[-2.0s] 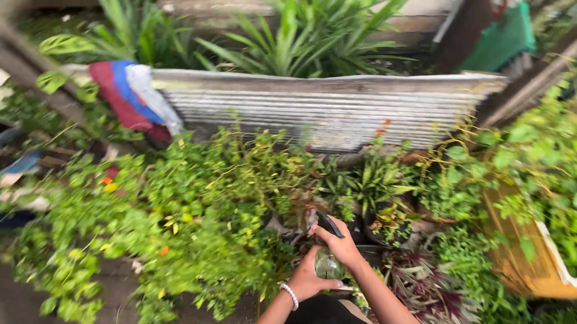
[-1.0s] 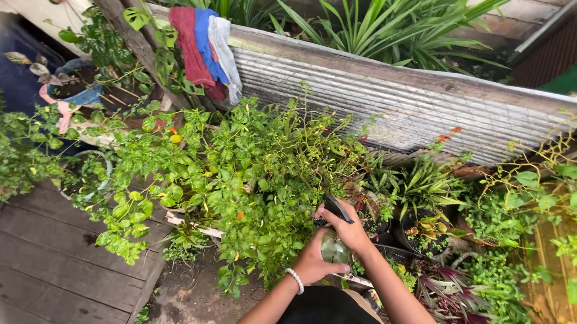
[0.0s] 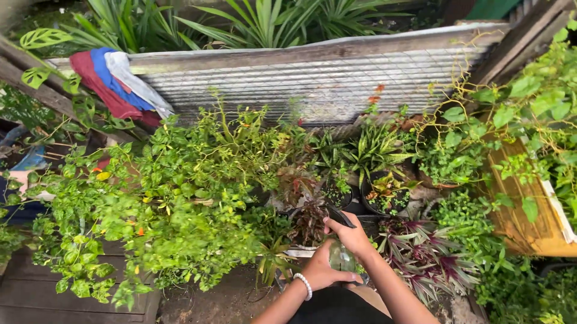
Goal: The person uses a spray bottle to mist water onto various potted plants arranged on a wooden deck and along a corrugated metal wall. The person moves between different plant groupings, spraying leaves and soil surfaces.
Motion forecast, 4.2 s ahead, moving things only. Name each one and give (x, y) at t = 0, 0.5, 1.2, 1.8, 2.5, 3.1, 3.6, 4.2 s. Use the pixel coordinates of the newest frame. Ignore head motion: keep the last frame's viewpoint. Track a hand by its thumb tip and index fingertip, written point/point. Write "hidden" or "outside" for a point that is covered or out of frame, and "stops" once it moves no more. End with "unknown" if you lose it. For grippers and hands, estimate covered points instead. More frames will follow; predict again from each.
clear green spray bottle with black trigger head: (343, 251) (370, 268) (359, 304) (296, 316) (256, 305) (273, 321) outside outside
left hand: (356, 277)/(346, 247) (385, 295)/(367, 265) outside/(364, 292) outside/(298, 289) outside/(265, 277) outside/(282, 290) outside/(331, 305) outside/(421, 303)
right hand: (324, 220)/(327, 232) (353, 236)/(351, 248) (329, 279)/(332, 282) (269, 286)/(273, 297) (216, 281)/(216, 291) (236, 296)/(243, 302) (307, 290)/(303, 295) (425, 289)/(417, 295)

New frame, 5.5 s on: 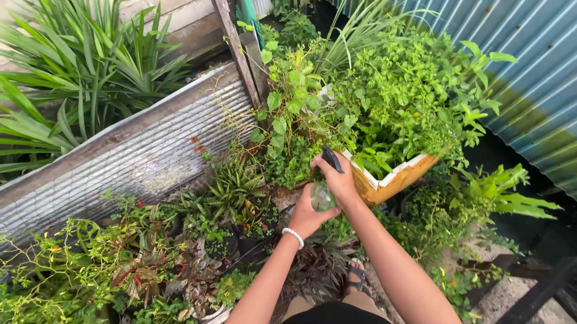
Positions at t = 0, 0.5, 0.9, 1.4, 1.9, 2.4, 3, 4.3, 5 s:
clear green spray bottle with black trigger head: (325, 189) (325, 153) (333, 167) (337, 182) (346, 192) (369, 199) (405, 221) (341, 211) (307, 203)
left hand: (341, 213)/(321, 189) (342, 172)/(326, 157) (353, 184)/(333, 169) (353, 199)/(337, 184) (363, 207)/(347, 193) (384, 216)/(365, 198) (422, 243)/(400, 219) (357, 224)/(340, 210) (321, 217)/(306, 207)
right hand: (313, 159)/(310, 162) (319, 121)/(314, 133) (323, 136)/(321, 148) (327, 155)/(326, 168) (338, 164)/(337, 177) (365, 175)/(363, 177) (403, 195)/(400, 199) (332, 190)/(331, 193) (296, 179)/(295, 188)

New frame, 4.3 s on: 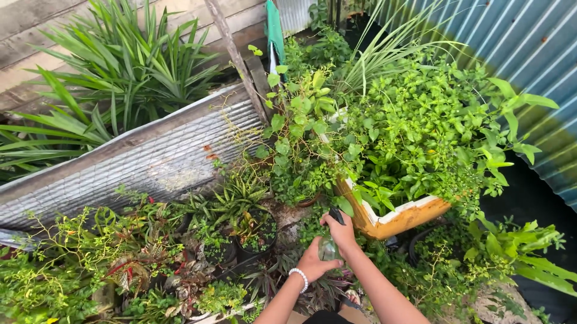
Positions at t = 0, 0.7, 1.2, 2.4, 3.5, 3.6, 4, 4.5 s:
clear green spray bottle with black trigger head: (329, 244) (295, 229) (287, 226) (292, 224) (343, 291) (344, 294) (341, 306) (330, 322)
left hand: (342, 262)/(330, 241) (304, 247)/(294, 232) (297, 246)/(289, 230) (302, 243)/(293, 228) (352, 314)/(334, 284) (353, 319)/(338, 294) outside/(337, 314) outside/(326, 309)
right hand: (325, 219)/(322, 222) (291, 201)/(287, 211) (284, 199)/(282, 209) (287, 195)/(286, 205) (342, 260)/(338, 274) (343, 264)/(339, 278) (337, 276)/(335, 293) (322, 288)/(345, 293)

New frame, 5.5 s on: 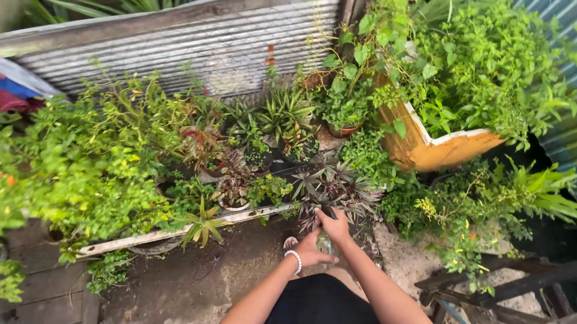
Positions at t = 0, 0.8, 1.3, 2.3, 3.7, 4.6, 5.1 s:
clear green spray bottle with black trigger head: (325, 238) (321, 291) (284, 305) outside (73, 277) (38, 292) (56, 283)
left hand: (337, 260)/(326, 231) (332, 319)/(320, 277) outside/(288, 288) outside/(179, 304) (86, 295)/(97, 262) (46, 311)/(64, 282) (50, 303)/(76, 277)
right hand: (316, 210)/(317, 221) (317, 260)/(313, 262) (278, 274)/(275, 279) (140, 317)/(146, 306) (49, 256)/(59, 262) (16, 271)/(25, 276) (49, 255)/(56, 262)

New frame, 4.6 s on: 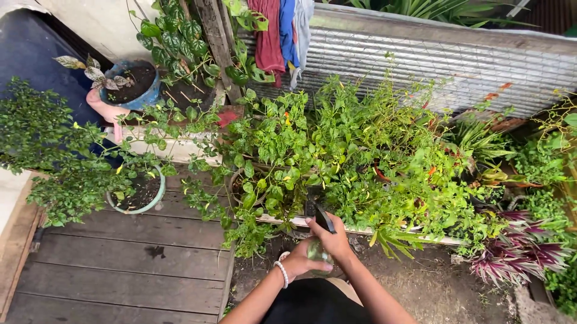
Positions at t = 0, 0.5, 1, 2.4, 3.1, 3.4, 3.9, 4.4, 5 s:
clear green spray bottle with black trigger head: (320, 247) (332, 244) (357, 270) (458, 318) (512, 314) (530, 307) (574, 315) outside outside
left hand: (331, 268)/(330, 245) (343, 263)/(336, 243) (366, 286)/(357, 269) outside/(454, 313) outside/(506, 311) outside/(526, 311) outside/(561, 315) outside outside
right hand: (307, 221)/(313, 228) (329, 216)/(330, 224) (357, 237)/(355, 246) (465, 290)/(463, 293) (511, 285)/(509, 293) (529, 282)/(528, 293) outside outside outside

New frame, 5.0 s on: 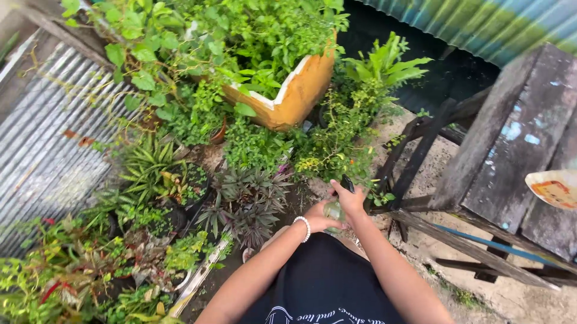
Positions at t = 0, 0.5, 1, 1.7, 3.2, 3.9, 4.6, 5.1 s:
clear green spray bottle with black trigger head: (335, 207) (293, 222) (261, 252) (184, 295) (272, 252) (312, 204) (284, 155) (275, 146)
left hand: (349, 230)/(337, 208) (304, 239)/(294, 223) (276, 267)/(268, 250) (204, 306)/(197, 275) (291, 257)/(287, 241) (322, 227)/(331, 192) (304, 180)/(300, 163) (296, 168)/(293, 150)
right hand: (329, 181)/(329, 193) (278, 199)/(281, 208) (244, 235)/(252, 243) (162, 300)/(163, 295) (244, 253)/(234, 237) (285, 198)/(292, 205) (260, 138)/(263, 121) (252, 121)/(252, 129)

